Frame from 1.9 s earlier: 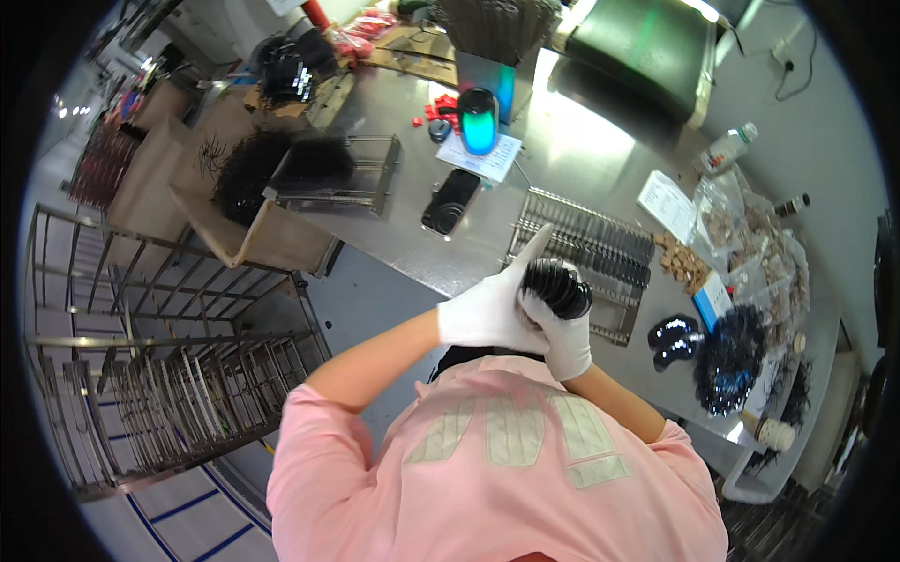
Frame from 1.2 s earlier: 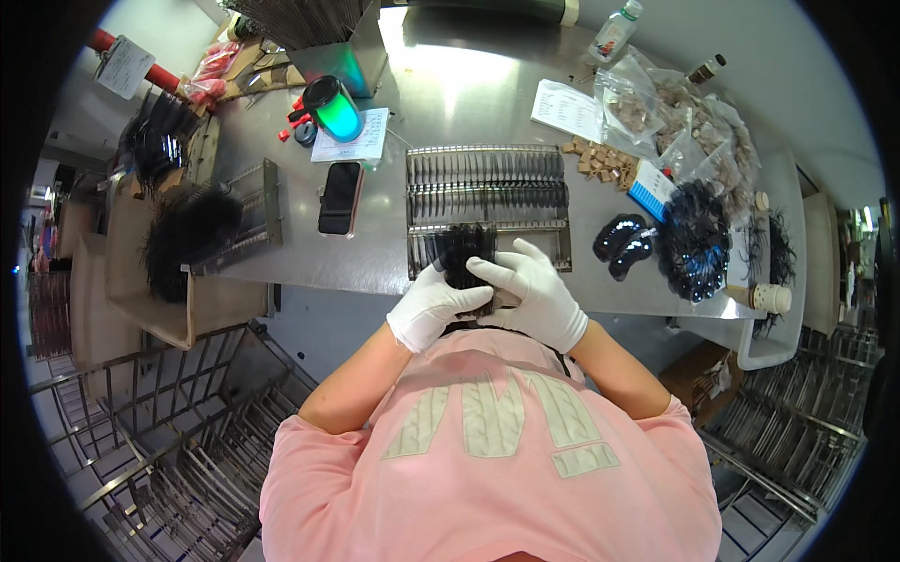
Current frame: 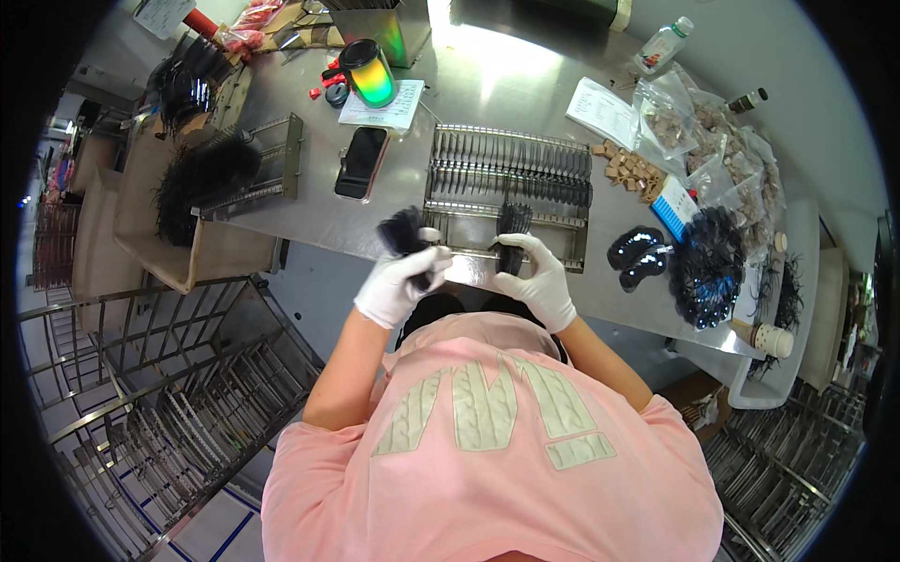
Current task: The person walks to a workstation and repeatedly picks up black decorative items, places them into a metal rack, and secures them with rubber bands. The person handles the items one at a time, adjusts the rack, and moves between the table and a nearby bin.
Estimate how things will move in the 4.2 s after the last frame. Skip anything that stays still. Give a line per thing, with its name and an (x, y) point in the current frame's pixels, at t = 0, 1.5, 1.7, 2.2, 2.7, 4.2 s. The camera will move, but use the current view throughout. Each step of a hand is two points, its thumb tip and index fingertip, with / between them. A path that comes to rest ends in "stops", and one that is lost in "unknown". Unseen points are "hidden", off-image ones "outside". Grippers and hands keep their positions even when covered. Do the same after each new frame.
stack of dark lenses: (406, 242) (496, 277) (505, 277) (511, 251) (525, 256) hidden
left hand: (430, 253)/(435, 234) (498, 301)/(513, 282) (514, 293)/(530, 282) (465, 256)/(465, 211) (475, 264)/(478, 211) (522, 280)/(548, 234)
right hand: (493, 281)/(497, 242) (506, 331)/(489, 276) (498, 335)/(489, 287) (498, 276)/(501, 248) (515, 292)/(519, 250) (607, 268)/(625, 254)

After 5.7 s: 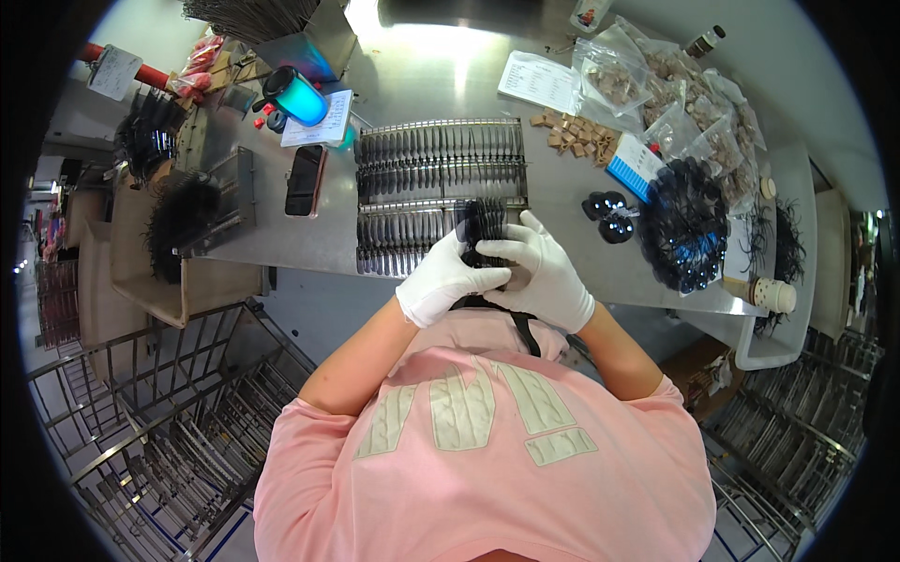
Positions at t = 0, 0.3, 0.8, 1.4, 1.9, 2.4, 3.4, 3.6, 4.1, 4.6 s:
stack of dark lenses: (482, 232) (456, 224) (407, 242) (405, 247) (393, 255) (421, 240) (586, 211) (593, 206) stops
left hand: (498, 273)/(503, 226) (473, 237)/(478, 225) (419, 233)/(425, 234) (418, 240)/(424, 239) (405, 245)/(410, 242) (436, 270)/(438, 236) (496, 283)/(521, 242) (518, 282)/(541, 235) (377, 65)/(367, 38) outside/(147, 3)
right hand: (484, 290)/(480, 243) (530, 260)/(532, 222) (486, 264)/(486, 232) (483, 269)/(485, 238) (506, 280)/(500, 238) (533, 288)/(517, 235) (595, 237)/(591, 233) (604, 249)/(597, 225) (570, 241)/(570, 219) (550, 252)/(541, 219)

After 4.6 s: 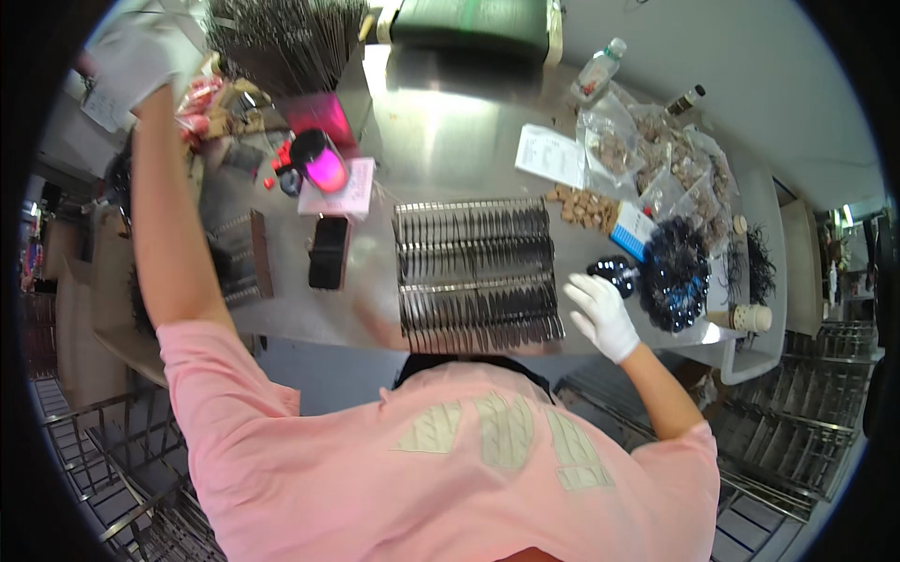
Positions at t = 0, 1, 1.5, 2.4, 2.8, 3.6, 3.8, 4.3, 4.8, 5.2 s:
wide metal lens rack: (477, 274) (477, 274) (477, 274) (477, 274) (477, 274) (477, 274) (475, 274) (473, 275) (603, 243) (701, 331)
thin metal rod: hidden (326, 310) (324, 310) (367, 310) (397, 310) hidden hidden hidden hidden hidden
left hand: (177, 11)/(175, 17) (344, 303)/(349, 303) (344, 302)/(349, 302) (359, 301)/(365, 300) (364, 303)/(374, 301) (384, 338)/(380, 323) (387, 344)/(381, 330) (397, 336)/(393, 329) (450, 290)/(460, 282) (542, 194)/(545, 185)
right hand: (574, 318)/(567, 292) (456, 335)/(417, 313) (457, 336)/(416, 315) (449, 334)/(410, 315) (477, 316)/(447, 306) (522, 313)/(503, 287) (568, 300)/(567, 288) (514, 348)/(507, 345) (593, 298)/(594, 273) (668, 338)/(670, 335)

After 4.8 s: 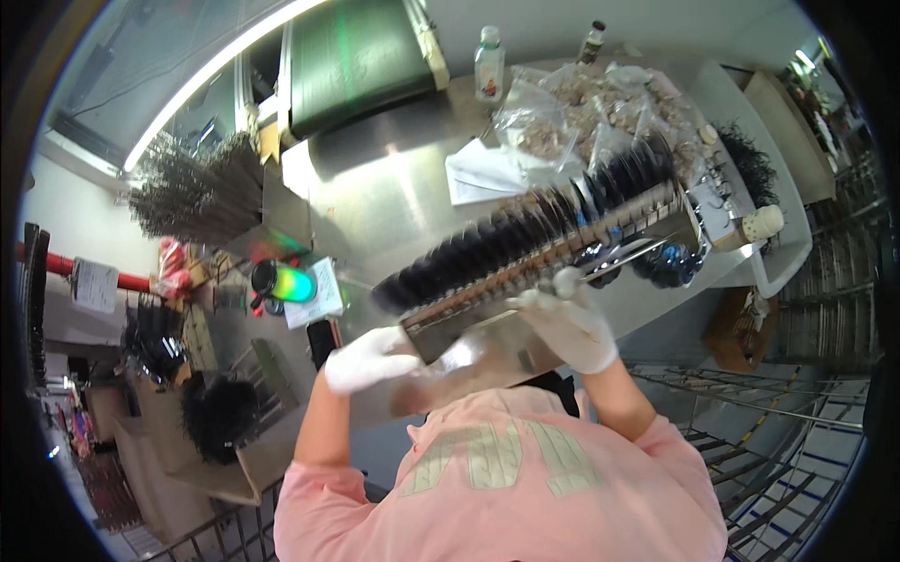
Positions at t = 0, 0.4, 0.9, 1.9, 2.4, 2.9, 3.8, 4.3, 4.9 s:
wide metal lens rack: (541, 253) (692, 288) (574, 249) outside outside hidden hidden hidden hidden
empty metal lens rack: hidden hidden hidden hidden hidden hidden (611, 493) (606, 485) (566, 476)
left hand: (423, 356)/(433, 343) (494, 214)/(494, 203) (544, 280)/(542, 277) (560, 70)/outside unknown
right hand: (553, 312)/(546, 286) (653, 317)/(656, 311) (564, 259)/(561, 262) unknown

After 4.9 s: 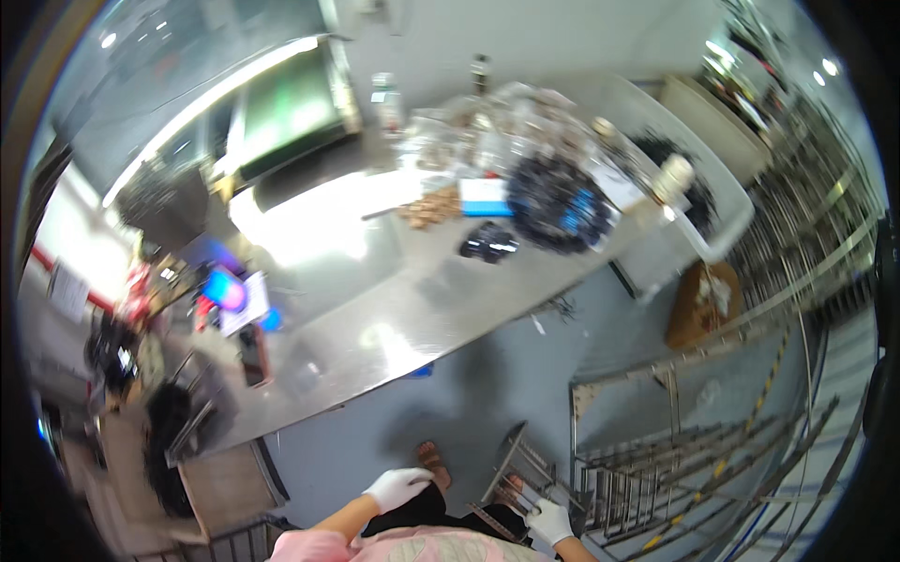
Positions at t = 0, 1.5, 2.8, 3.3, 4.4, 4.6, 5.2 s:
empty metal lens rack: (526, 488) hidden (319, 320) stops
black ring sprue with visor lenses: hidden (148, 286) (112, 418) (109, 415) (151, 429) (140, 446) hidden
left hand: (429, 485)/(431, 476) (149, 434)/(145, 424) (107, 423)/(108, 398) (99, 417)/(114, 396) (142, 413)/(166, 416) (130, 428)/(141, 416) (168, 378)/(156, 360)
right hand: (527, 513)/(533, 510) (167, 313)/(163, 280) (196, 407)/(217, 388) (171, 362)/(171, 337) (150, 402)/(124, 374) (148, 384)/(142, 364) (202, 391)/(220, 374)

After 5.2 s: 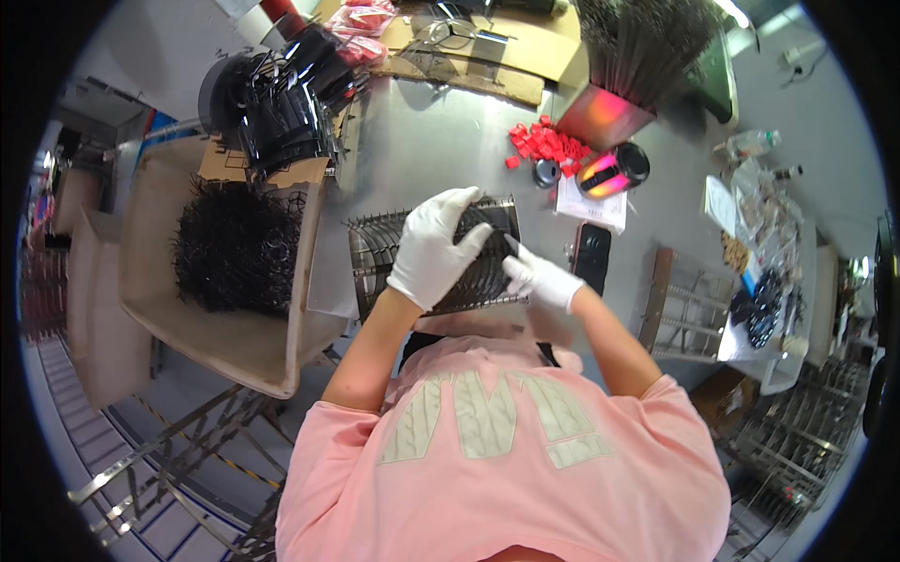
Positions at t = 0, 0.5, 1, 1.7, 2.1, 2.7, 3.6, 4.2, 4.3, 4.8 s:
black ring sprue with visor lenses: (450, 34) (450, 34) (479, 62) (481, 262) (339, 301) (389, 302) (401, 331) (421, 322) (448, 327) hidden
curved tinted visor lens: hidden hidden hidden hidden hidden hidden hidden hidden (362, 288) (528, 176)
left hand: (479, 233)/(471, 193) (531, 275)/(510, 215) (517, 254)/(497, 201) (490, 287)/(476, 188) (339, 350)/(309, 227) (418, 332)/(369, 228) (354, 327)/(412, 274) (383, 304)/(440, 271) (418, 297)/(473, 289) (246, 357)/(289, 291)
right hand: (502, 264)/(506, 237) (496, 65)/(514, 59) (546, 113)/(554, 125) (492, 244)/(499, 174) (515, 238)/(510, 218) (482, 271)/(502, 217) (512, 247)/(509, 225) (494, 271)/(514, 225) (494, 272)/(506, 210) (539, 219)/(531, 192)

